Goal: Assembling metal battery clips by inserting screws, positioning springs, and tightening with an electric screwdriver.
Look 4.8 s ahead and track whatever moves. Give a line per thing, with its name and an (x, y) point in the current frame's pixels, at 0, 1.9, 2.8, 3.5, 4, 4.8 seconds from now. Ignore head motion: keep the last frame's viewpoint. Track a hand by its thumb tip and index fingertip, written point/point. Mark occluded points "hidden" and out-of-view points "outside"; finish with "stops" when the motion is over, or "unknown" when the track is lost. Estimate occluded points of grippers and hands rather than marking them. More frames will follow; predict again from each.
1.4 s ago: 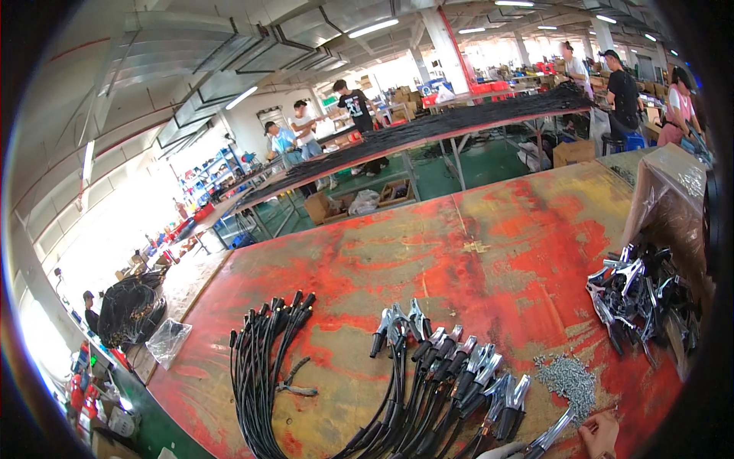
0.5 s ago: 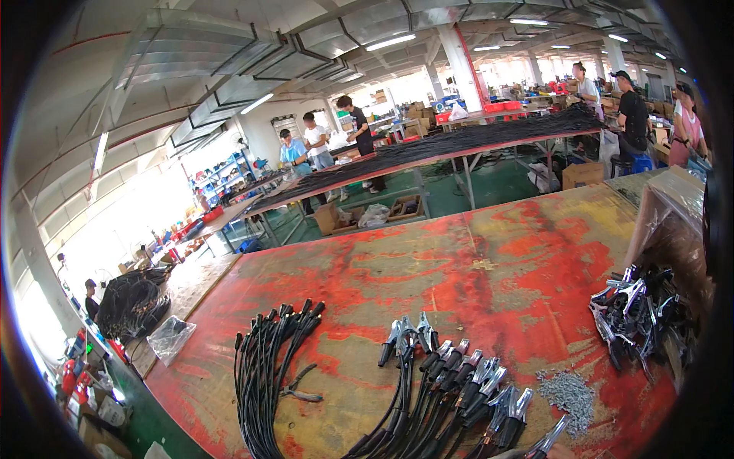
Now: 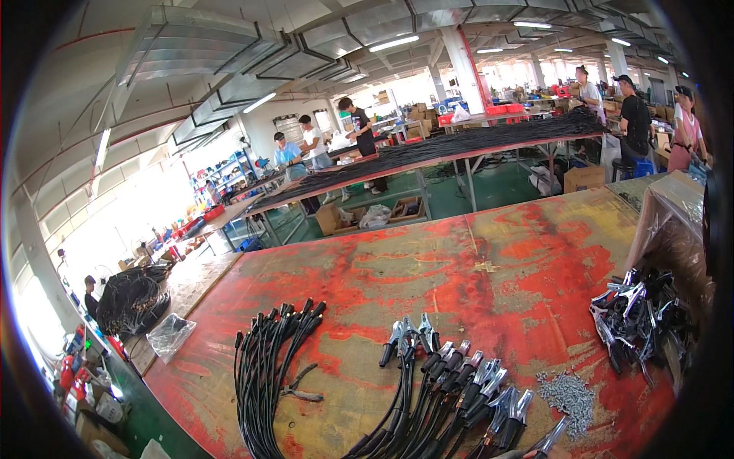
metal battery clamp with black grips: (552, 438) (546, 447) (540, 457) (543, 458) (543, 458) (531, 414)
bundle of black cables with clamps: (429, 415) (429, 415) (429, 415) (429, 415) (429, 415) (435, 442)
left hand: outside/(529, 458) outside outside outside outside (289, 455)/(260, 446)
right hand: outside/(531, 452) outside/(532, 455) outside outside (561, 452)/(569, 435) (527, 426)/(531, 409)

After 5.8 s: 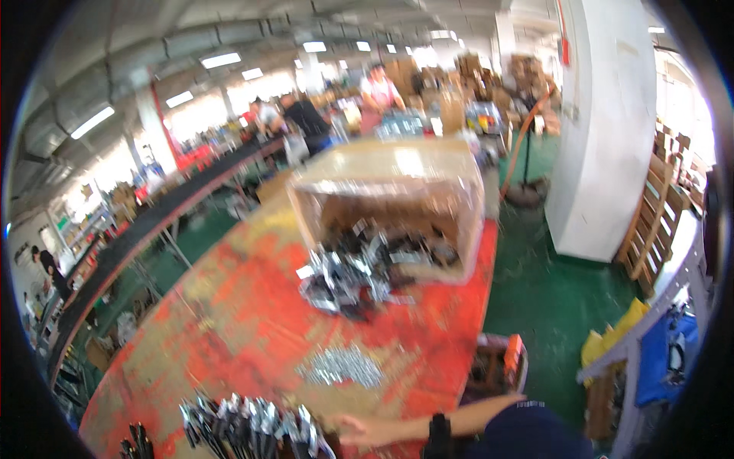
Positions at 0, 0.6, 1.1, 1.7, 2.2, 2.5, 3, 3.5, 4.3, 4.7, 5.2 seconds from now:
bundle of black cables with clamps: (250, 442) outside outside stops
metal battery clamp on black cable: hidden hidden (236, 416) (228, 416) (221, 414) (222, 413) (215, 446) outside (208, 456) (215, 452) (249, 439)
small round metal tool: hidden hidden hidden hidden (505, 311) (493, 314) (309, 433) outside hidden hidden hidden
left hand: outside outside outside (256, 451)/(243, 447) (255, 452)/(239, 437) (242, 446)/(230, 435) outside outside outside outside outside
right hand: (342, 440)/(330, 419) (477, 380)/(475, 373) (489, 360)/(480, 358) (502, 342)/(506, 335) (503, 323)/(509, 315) (492, 324)/(498, 314) (320, 425)/(310, 415) outside/(253, 457) outside/(248, 458) (498, 311)/(506, 299) (507, 368)/(514, 362)

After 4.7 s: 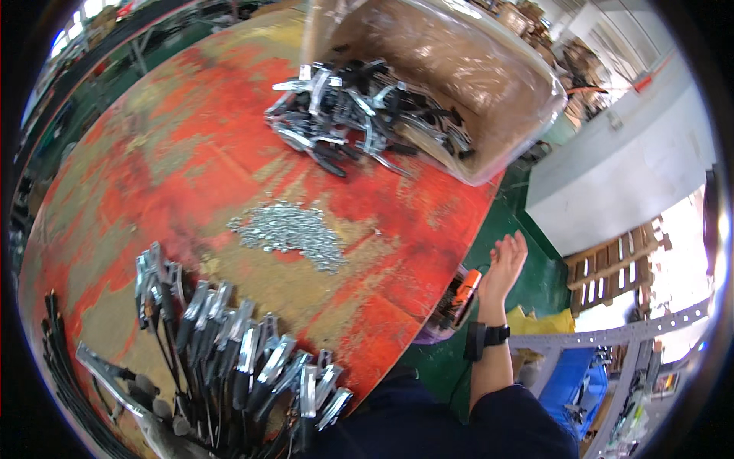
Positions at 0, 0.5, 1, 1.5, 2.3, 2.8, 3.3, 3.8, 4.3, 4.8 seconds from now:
metal battery clamp on black cable: (109, 379) (132, 362) (142, 351) (146, 359) (147, 350) (150, 350) (148, 351) (153, 356) (150, 346) (154, 353)
orange electric screwdriver: (464, 291) (470, 299) (543, 265) (337, 251) (238, 282) (242, 304) (199, 324) (208, 347) (179, 420) (165, 450)
left hand: (143, 405)/(135, 380) (164, 394)/(154, 371) (178, 388)/(165, 365) (177, 392)/(163, 365) (179, 387)/(166, 355) (182, 392)/(168, 359) (181, 388)/(166, 359) (186, 392)/(173, 363) stops
right hand: (503, 248)/(513, 240) (458, 304)/(466, 302) (565, 261)/(555, 222) (282, 298)/(306, 145) (185, 354)/(171, 185) (175, 374)/(154, 269) (153, 404)/(118, 294) (158, 427)/(115, 325) (163, 434)/(158, 282) (154, 446)/(184, 328)

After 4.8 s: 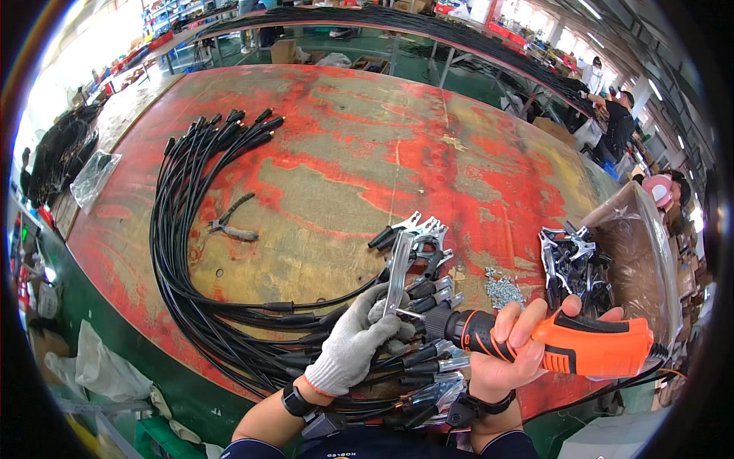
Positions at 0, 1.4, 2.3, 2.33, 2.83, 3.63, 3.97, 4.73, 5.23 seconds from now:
metal battery clamp on black cable: (398, 273) (439, 251) (328, 176) stops
metal battery clamp on black cable: (438, 259) hidden (454, 251) (461, 260) (487, 301) (452, 287) (441, 275) (428, 271) (421, 268)
orange electric screwdriver: (559, 342) (469, 279) (535, 313) (537, 312) (556, 304) (486, 293) (481, 294) (565, 316) (583, 351)
small round metal tool: hidden hidden (501, 327) (500, 326) (505, 308) (401, 309) (392, 315) (394, 312) (395, 302)
left hand: (397, 320)/(397, 295) (409, 305)/(415, 259) (410, 255)/(406, 250) (416, 261)/(417, 257) (446, 336)/(453, 302) (417, 342)/(391, 282) (410, 336)/(400, 289) (422, 324)/(408, 288) (417, 316)/(411, 285)
right hand: (532, 338)/(614, 311) (441, 293)/(452, 263) (515, 330)/(522, 296) (515, 329)/(524, 295) (521, 317)/(540, 278) (433, 314)/(457, 278) (429, 314)/(449, 281) (562, 340)/(595, 274) (602, 388)/(640, 310)

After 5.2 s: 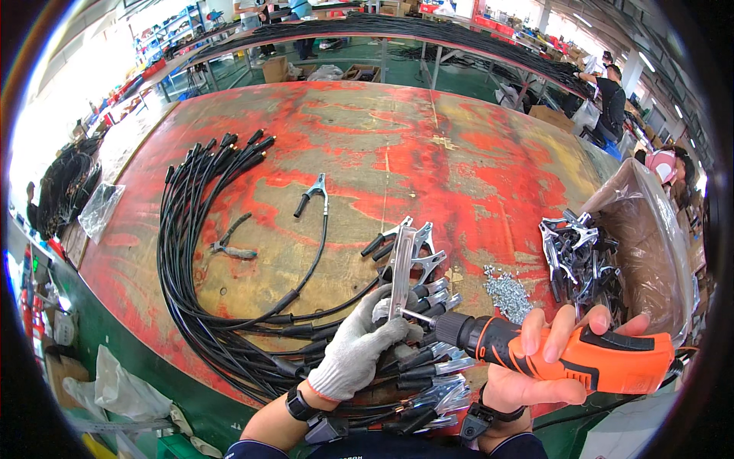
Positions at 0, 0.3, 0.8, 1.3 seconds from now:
metal battery clamp on black cable: (400, 275) (399, 275) (395, 273) (370, 233)
orange electric screwdriver: (571, 355) (563, 352) (555, 365) (562, 353)
left hand: (404, 323)/(400, 291) (403, 321)/(398, 290) (410, 319)/(398, 290) (372, 292)/(358, 264)
right hand: (588, 400)/(639, 303) (582, 400)/(632, 303) (537, 374)/(624, 319) (531, 357)/(614, 303)

